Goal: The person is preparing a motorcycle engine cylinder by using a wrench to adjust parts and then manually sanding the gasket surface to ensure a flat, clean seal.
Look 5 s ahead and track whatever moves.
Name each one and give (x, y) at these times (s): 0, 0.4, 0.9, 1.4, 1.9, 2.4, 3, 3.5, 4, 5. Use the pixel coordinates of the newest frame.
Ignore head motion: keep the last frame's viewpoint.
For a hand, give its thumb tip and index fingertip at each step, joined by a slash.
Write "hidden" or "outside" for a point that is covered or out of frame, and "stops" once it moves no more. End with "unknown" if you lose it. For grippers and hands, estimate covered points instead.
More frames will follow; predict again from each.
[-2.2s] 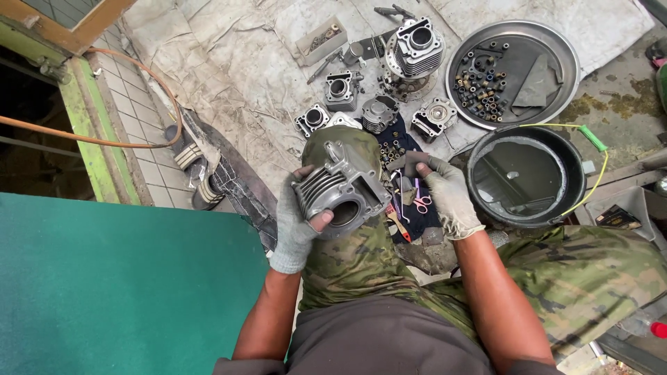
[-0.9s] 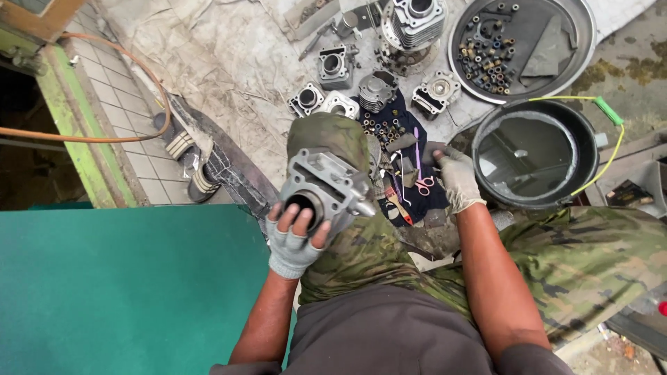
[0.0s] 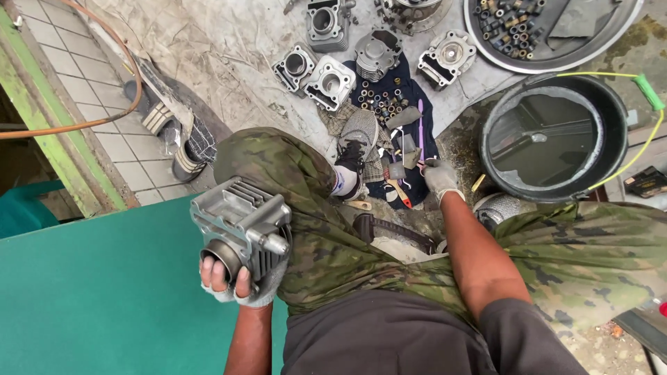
finned aluminium engine cylinder: (242, 227) (258, 227) (270, 238) (292, 219) (314, 232) (295, 215) (312, 213) (331, 215) (332, 216) (331, 209)
grey sandpaper scrap: (402, 118) (402, 118) (400, 125) (401, 105) (437, 138) hidden hidden hidden hidden hidden
left hand: (281, 252)/(246, 268) (280, 271)/(263, 270) (273, 302)/(276, 288) (288, 271)/(287, 268) (315, 264)/(315, 263) (307, 257)/(302, 257) (312, 252)/(315, 255) (337, 253)/(337, 253) (335, 257)/(336, 255) (331, 248)/(332, 246)
right hand: (422, 166)/(424, 161) (422, 151)/(424, 145) (411, 126)/(404, 128) (403, 102)/(407, 97) (433, 135)/(437, 135) (415, 159)/(419, 158) (401, 176)/(404, 170) (400, 179)/(404, 168) (395, 181)/(402, 174) (402, 183)/(395, 179)

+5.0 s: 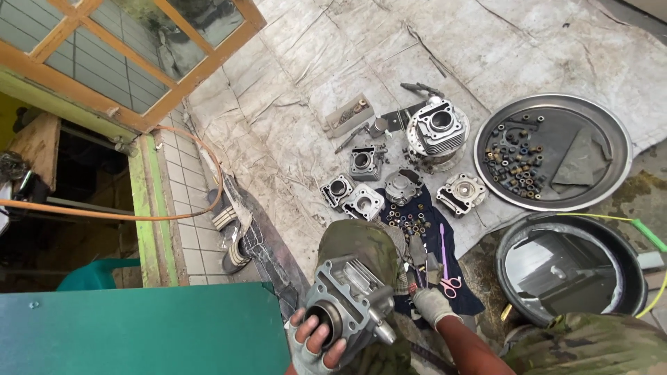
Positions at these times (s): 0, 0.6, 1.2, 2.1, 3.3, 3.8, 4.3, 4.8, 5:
finned aluminium engine cylinder: (347, 305) (351, 332) (351, 281) (339, 299) (370, 292) (373, 288) (373, 279) (371, 284) (376, 281)
small reddish-brown sanding stone: hidden (439, 264) (406, 291) (379, 268) (399, 317) (401, 290) (363, 323) (383, 283) (361, 320)
left hand: (343, 344)/(344, 341) outside/(350, 314) (325, 260)/(332, 244) (357, 316)/(295, 290) (389, 316)/(329, 291) (385, 316)/(330, 284) (379, 303)/(325, 272) (386, 329)/(332, 281) (376, 308)/(331, 276)
right hand: (426, 301)/(419, 296) (439, 270)/(437, 264) (398, 291)/(398, 285) (378, 282)/(377, 279) (390, 374)/(386, 333) (380, 347)/(394, 304) outside/(355, 331) (364, 335)/(385, 279) (354, 366)/(360, 323)

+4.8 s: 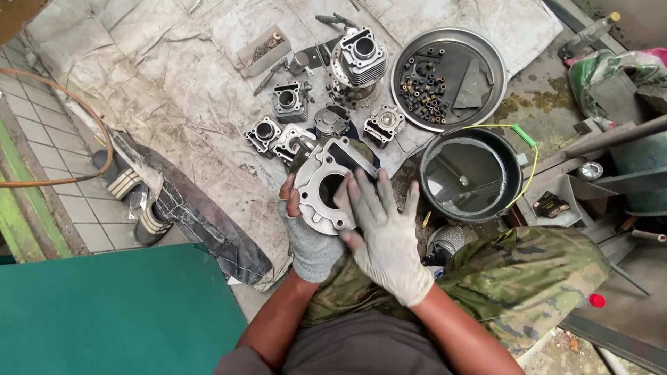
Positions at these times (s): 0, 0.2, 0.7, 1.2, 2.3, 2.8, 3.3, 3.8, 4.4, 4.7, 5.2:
finned aluminium engine cylinder: (336, 187) (336, 189) (333, 186) (329, 186) (327, 184) (331, 187) (335, 188) (331, 190) (314, 184) (320, 185) (319, 182)
small reddish-brown sanding stone: (343, 190) (326, 230) (359, 212) (377, 196) (342, 225) (358, 182) (345, 216) (334, 204) (356, 190) (355, 172) (357, 182)
left hand: (354, 226)/(296, 192) (338, 216)/(291, 191) (365, 210)/(290, 185) (358, 213)/(287, 189) (351, 217)/(293, 189) (359, 212)/(296, 192) (345, 203)/(296, 194) (343, 209)/(288, 196) (322, 210)/(269, 151) (315, 186)/(290, 153) (311, 184)/(291, 156)
right hand: (336, 234)/(348, 180) (329, 267)/(330, 226) (364, 209)/(357, 196) (380, 212)/(376, 192) (337, 272)/(339, 228) (357, 226)/(361, 183) (341, 263)/(342, 214) (335, 254)/(332, 207) (360, 229)/(357, 194) (343, 221)/(357, 168) (351, 213)/(355, 183)

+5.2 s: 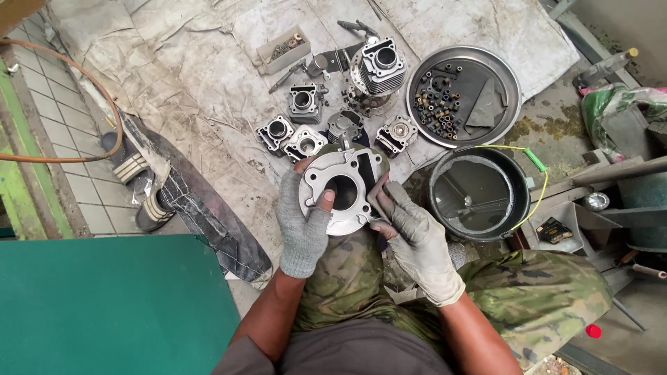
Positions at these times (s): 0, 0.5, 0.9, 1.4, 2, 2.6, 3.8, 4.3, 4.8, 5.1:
finned aluminium engine cylinder: (340, 191) (338, 192) (346, 194) (354, 193) (359, 204) (363, 198) (368, 197) (363, 196) stops
small reddish-brown sanding stone: (376, 194) (362, 173) (374, 177) (365, 180) (370, 154) (363, 172) (355, 211) (354, 222) (353, 207) (353, 225)
left hand: (332, 191)/(314, 162) (328, 190)/(312, 160) (336, 193)/(319, 163) (344, 199)/(325, 166) (384, 234)/(343, 177) (373, 232)/(342, 177) (365, 215)/(331, 173) (362, 210)/(329, 166) (362, 218)/(337, 172) (361, 212)/(328, 168)
right hand: (366, 223)/(374, 194) (345, 235)/(360, 182) (361, 234)/(366, 193) (362, 229)/(359, 190) (368, 202)/(365, 161) (359, 229)/(353, 183) (343, 272)/(349, 225) (345, 280)/(349, 236) (338, 267)/(342, 216) (345, 282)/(348, 237)

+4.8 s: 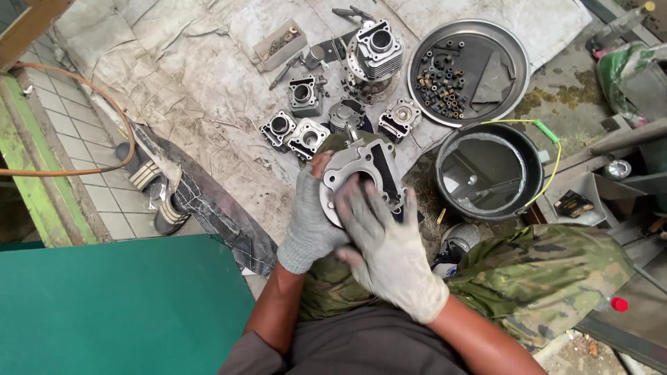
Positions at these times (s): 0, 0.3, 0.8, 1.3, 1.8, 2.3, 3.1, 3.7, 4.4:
finned aluminium engine cylinder: (360, 182) (356, 182) (358, 180) (363, 179) (352, 179) (344, 178) (352, 180) (360, 178) (353, 180)
small reddish-brown sanding stone: (347, 191) (349, 209) (345, 205) (335, 177) (338, 211) (330, 213) (330, 200) (325, 159) (328, 198)
left hand: (357, 201)/(327, 157) (357, 196)/(319, 154) (353, 189)/(322, 150) (349, 203)/(330, 160) (349, 196)/(319, 152) (339, 197)/(312, 156) (343, 199)/(319, 157) (360, 218)/(321, 162) (335, 188)/(316, 157)
right hand: (337, 252)/(337, 200) (346, 266)/(344, 220) (341, 264)/(339, 218) (326, 238)/(328, 186) (351, 259)/(337, 225) (330, 277)/(330, 222) (322, 269)/(329, 212) (314, 229)/(325, 170) (319, 263)/(325, 204)

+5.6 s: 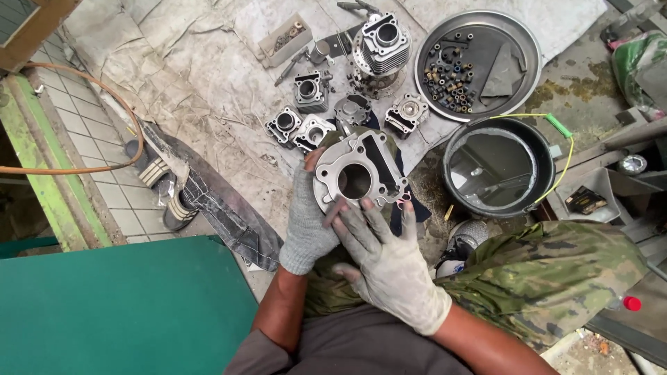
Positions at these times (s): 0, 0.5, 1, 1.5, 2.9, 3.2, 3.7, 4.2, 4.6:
finned aluminium engine cylinder: (357, 175) (358, 175) (357, 171) (355, 178) (347, 176) (344, 176) stops
small reddish-brown sanding stone: (335, 211) (330, 186) (318, 177) (389, 199) (364, 183) (362, 184) (359, 170) (340, 154) (310, 181)
left hand: (342, 190)/(322, 149) (355, 204)/(319, 150) (331, 180)/(314, 147) (360, 221)/(313, 150) (360, 225)/(308, 154) (351, 237)/(318, 157) (362, 216)/(311, 153) (310, 179)/(322, 152) (315, 172)/(319, 150)
right hand: (336, 270)/(334, 220) (325, 249)/(328, 192) (313, 239)/(318, 185) (402, 229)/(391, 210) (357, 231)/(363, 188) (356, 236)/(361, 191) (351, 222)/(359, 175) (330, 206)/(325, 154) (314, 229)/(304, 181)

